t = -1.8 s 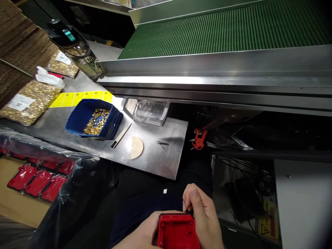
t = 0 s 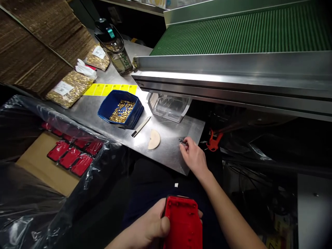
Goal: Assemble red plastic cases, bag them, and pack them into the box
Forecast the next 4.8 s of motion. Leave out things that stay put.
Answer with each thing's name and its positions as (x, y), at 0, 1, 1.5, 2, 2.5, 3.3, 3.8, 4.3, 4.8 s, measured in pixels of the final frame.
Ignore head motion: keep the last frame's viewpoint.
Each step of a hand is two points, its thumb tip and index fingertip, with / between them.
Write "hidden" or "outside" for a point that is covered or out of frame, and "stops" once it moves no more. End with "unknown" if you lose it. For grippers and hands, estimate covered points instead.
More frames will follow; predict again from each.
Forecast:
red plastic case with black trim: (183, 224) (185, 224) (187, 225) (188, 227) (189, 228) (189, 232) (191, 235) (188, 222) (186, 219)
metal nail clipper: (184, 143) (183, 199) (184, 200) (186, 197) (189, 162) (186, 204) (186, 207) (200, 210) (188, 212)
left hand: (166, 225)/(193, 206) (194, 234)/(204, 210) (200, 236)/(207, 222) (197, 230)/(208, 217) (187, 225)/(192, 189) outside/(195, 197) outside/(196, 198) outside/(190, 187) outside/(193, 186)
right hand: (181, 146)/(181, 145) (189, 208)/(184, 202) (191, 208)/(185, 203) (194, 206)/(188, 204) (190, 162)/(192, 160) (194, 212)/(190, 208) (195, 213)/(190, 211) (199, 220)/(195, 214) (188, 215)/(183, 231)

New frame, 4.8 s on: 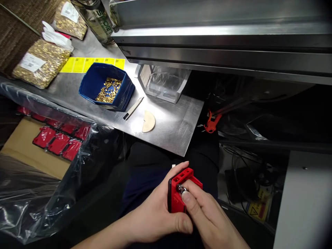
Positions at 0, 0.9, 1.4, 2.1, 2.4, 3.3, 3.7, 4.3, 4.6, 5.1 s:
red plastic case with black trim: (181, 196) (181, 195) (180, 194) (161, 182) (157, 184) (176, 180) (175, 177) (180, 180) (180, 181) (177, 184)
metal nail clipper: (182, 190) (182, 186) (189, 184) (173, 125) stops
left hand: (199, 235)/(188, 165) (197, 222)/(188, 164) (191, 218)/(186, 164) (171, 185)/(165, 155) (169, 223)/(156, 153) (166, 154)/(178, 153) (165, 151)/(177, 149) (179, 176)/(188, 165) (176, 163)/(188, 163) (180, 179)/(187, 169)
right hand: (182, 192)/(178, 206) (181, 188)/(180, 204) (190, 186)/(184, 206) (172, 127)/(173, 123) (178, 141)/(178, 135) (179, 197)/(176, 200) (179, 200)/(177, 200) (180, 182)/(172, 177) (179, 180)/(172, 176) (176, 185)/(169, 183)

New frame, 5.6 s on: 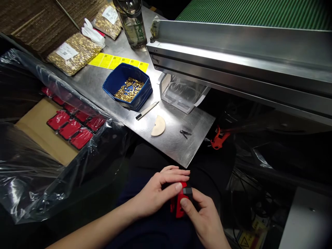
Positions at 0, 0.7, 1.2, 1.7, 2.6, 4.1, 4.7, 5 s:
red plastic case with black trim: (181, 198) (180, 191) (179, 195) (179, 180) (179, 181) (144, 177) (148, 177) (150, 177)
beige half-round pad: (159, 126) (159, 126) (159, 126) (159, 126) (159, 126) (154, 125) (158, 181) (158, 177)
left hand: (181, 183)/(192, 181) (182, 184)/(188, 175) (181, 184)/(188, 177) (175, 165)/(182, 163) (178, 167)/(180, 160) (133, 159)/(149, 155) (146, 157)/(157, 157) (149, 158)/(157, 160)
right hand: (180, 198)/(173, 193) (185, 195)/(176, 189) (181, 198)/(172, 196) (179, 195)/(173, 191) (183, 181)/(176, 173) (154, 129)/(157, 124) (157, 183)/(159, 182) (158, 178)/(161, 180)

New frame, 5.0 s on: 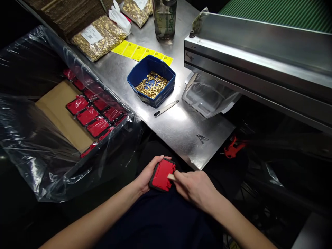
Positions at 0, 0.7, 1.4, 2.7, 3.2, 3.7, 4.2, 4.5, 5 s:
beige half-round pad: (172, 177) (167, 172) (171, 179) (171, 173) (169, 172) (174, 175) (165, 172) (160, 174) (162, 179)
right hand: (173, 178)/(175, 181) (171, 176)/(174, 179) (172, 177)/(174, 179) (171, 175)/(175, 178) (173, 175)/(177, 177) (173, 175)/(177, 177) (169, 175)/(172, 176) (166, 176)/(170, 177) (164, 177)/(168, 179)

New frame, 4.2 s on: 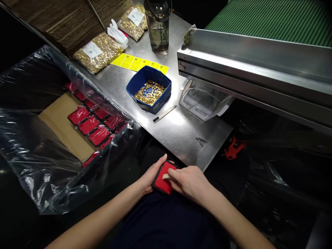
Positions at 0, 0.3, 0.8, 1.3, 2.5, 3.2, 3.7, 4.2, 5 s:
red plastic case with black trim: (164, 178) (164, 178) (165, 179) (162, 178) (146, 179) (145, 179) (142, 173) (134, 197) (158, 188)
beige half-round pad: (167, 177) (162, 180) (165, 184) (166, 172) (186, 130) stops
orange air blow gun: (233, 149) (233, 149) (233, 149) (233, 149) (235, 171) (176, 198) (184, 192) (192, 205) (195, 191)
left hand: (166, 155)/(173, 164) (166, 155)/(172, 165) (166, 155)/(173, 165) (166, 156)/(173, 167) (144, 162)/(152, 159) (152, 190)/(153, 161) (155, 175)/(151, 159) (138, 172)/(155, 175) (149, 202)/(172, 171)
right hand: (171, 180)/(174, 181) (168, 181)/(172, 182) (166, 182)/(171, 185) (172, 174)/(174, 173) (237, 170)/(224, 159) (175, 202)/(187, 197) (181, 201)/(193, 199) (196, 208)/(200, 210) (200, 196)/(204, 197)

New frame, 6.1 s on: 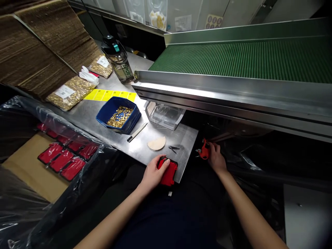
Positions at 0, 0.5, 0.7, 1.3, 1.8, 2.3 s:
small clear plastic bag: hidden hidden hidden (159, 112) (169, 146) (170, 155)
left hand: (169, 160)/(167, 157) (164, 159)/(161, 149) (165, 133)/(167, 136) (164, 113)/(161, 117) (167, 142)/(168, 145) (160, 155)/(162, 152)
right hand: (210, 153)/(209, 143) (220, 161)/(224, 157) (219, 163)/(223, 159) (222, 180)/(223, 179) (167, 141)/(165, 144) (179, 157)/(185, 169)

